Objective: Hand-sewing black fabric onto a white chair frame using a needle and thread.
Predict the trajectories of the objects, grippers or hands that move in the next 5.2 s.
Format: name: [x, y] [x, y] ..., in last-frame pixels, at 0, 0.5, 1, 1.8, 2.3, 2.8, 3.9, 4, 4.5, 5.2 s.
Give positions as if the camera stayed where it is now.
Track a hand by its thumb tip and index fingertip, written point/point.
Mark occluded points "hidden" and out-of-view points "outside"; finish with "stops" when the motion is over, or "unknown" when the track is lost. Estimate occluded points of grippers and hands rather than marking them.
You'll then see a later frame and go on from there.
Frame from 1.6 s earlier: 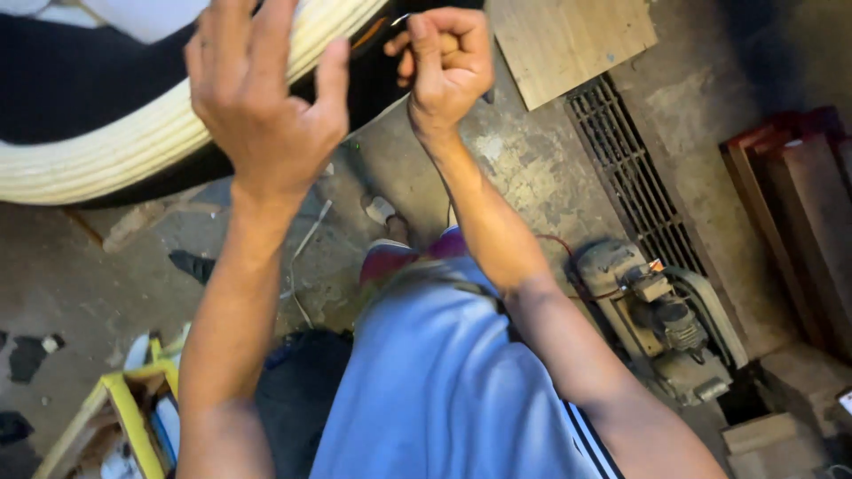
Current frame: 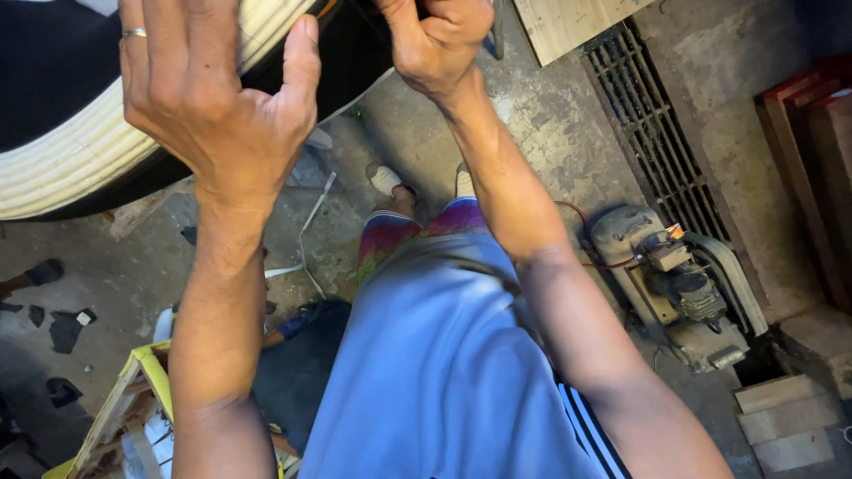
curved sewing needle: hidden hidden [338, 20] hidden hidden hidden outside stops
dark sewing thread: hidden hidden hidden [341, 91] [395, 39] hidden [323, 75] [327, 73] [336, 72] [354, 70]
left hand: [308, 11]/outside [308, 11]/outside [314, 64]/[246, 13] [316, 123]/[293, 52] [451, 426]/[432, 417] [427, 126]/[418, 99] [282, 144]/[312, 158] [294, 149]/[324, 161] [312, 153]/[342, 163] [347, 158]/[368, 167]
right hand: outside/[411, 34] outside/[438, 29] outside/[394, 12] [520, 391]/[543, 382] [561, 351]/[556, 339] outside outside outside outside outside

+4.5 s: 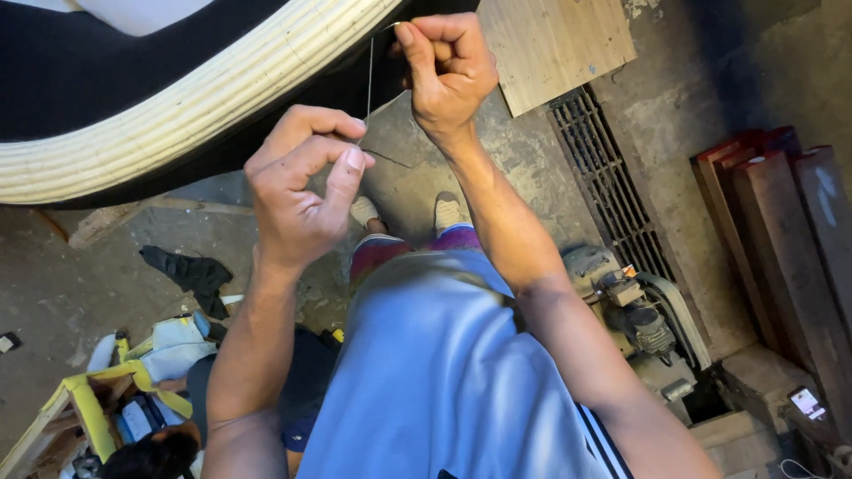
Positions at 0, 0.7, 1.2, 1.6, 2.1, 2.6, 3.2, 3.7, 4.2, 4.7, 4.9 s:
dark sewing thread: [370, 87] [385, 86] [374, 86] [376, 87] [382, 89] [379, 79] hidden hidden [403, 120] [374, 74] [359, 50]
left hand: [350, 146]/[369, 160] [381, 153]/[393, 164] [359, 154]/[377, 163] [363, 153]/[379, 164] [372, 153]/[389, 165] [400, 168]/[403, 171] [419, 278]/[432, 235] [384, 217]/[405, 176] [398, 478]/[385, 459] [407, 140]/[376, 144] [357, 126]/[318, 161]
right hand: [406, 25]/[417, 31] [406, 22]/[415, 24] [412, 28]/[425, 32] [410, 28]/[420, 29] [396, 29]/[405, 31] [403, 64]/[412, 24] [362, 64]/[363, 55] [619, 388]/[616, 388] [448, 309]/[454, 293] outside [697, 346]/[707, 343]

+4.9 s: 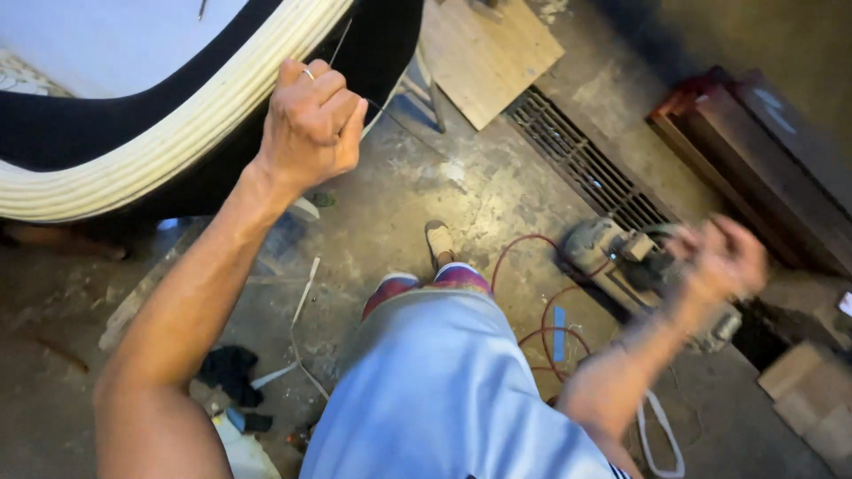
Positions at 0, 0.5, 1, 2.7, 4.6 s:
dark sewing thread: [341, 43] hidden hidden hidden [390, 94]
left hand: [355, 93]/[331, 130] [314, 58]/[302, 54] [324, 38]/[255, 16] [332, 43]/[245, 16] [336, 49]/[281, 48]
right hand: [708, 224]/[715, 216] [378, 31]/[386, 40] [363, 30]/[373, 41] [363, 28]/[412, 59] [371, 44]/[373, 24]

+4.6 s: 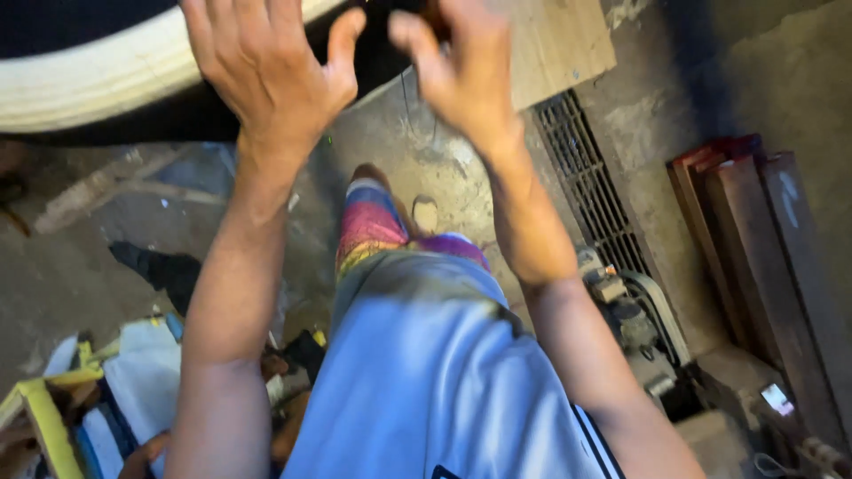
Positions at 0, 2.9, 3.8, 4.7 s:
curved sewing needle: hidden hidden [413, 26] outside
dark sewing thread: [405, 96] [421, 68] [357, 83] [408, 102]
left hand: [360, 16]/outside [398, 70]/[360, 99] [328, 71]/[338, 98] [343, 81]/[369, 110]
right hand: [399, 33]/[410, 7] [663, 478]/outside [432, 17]/[441, 28] outside

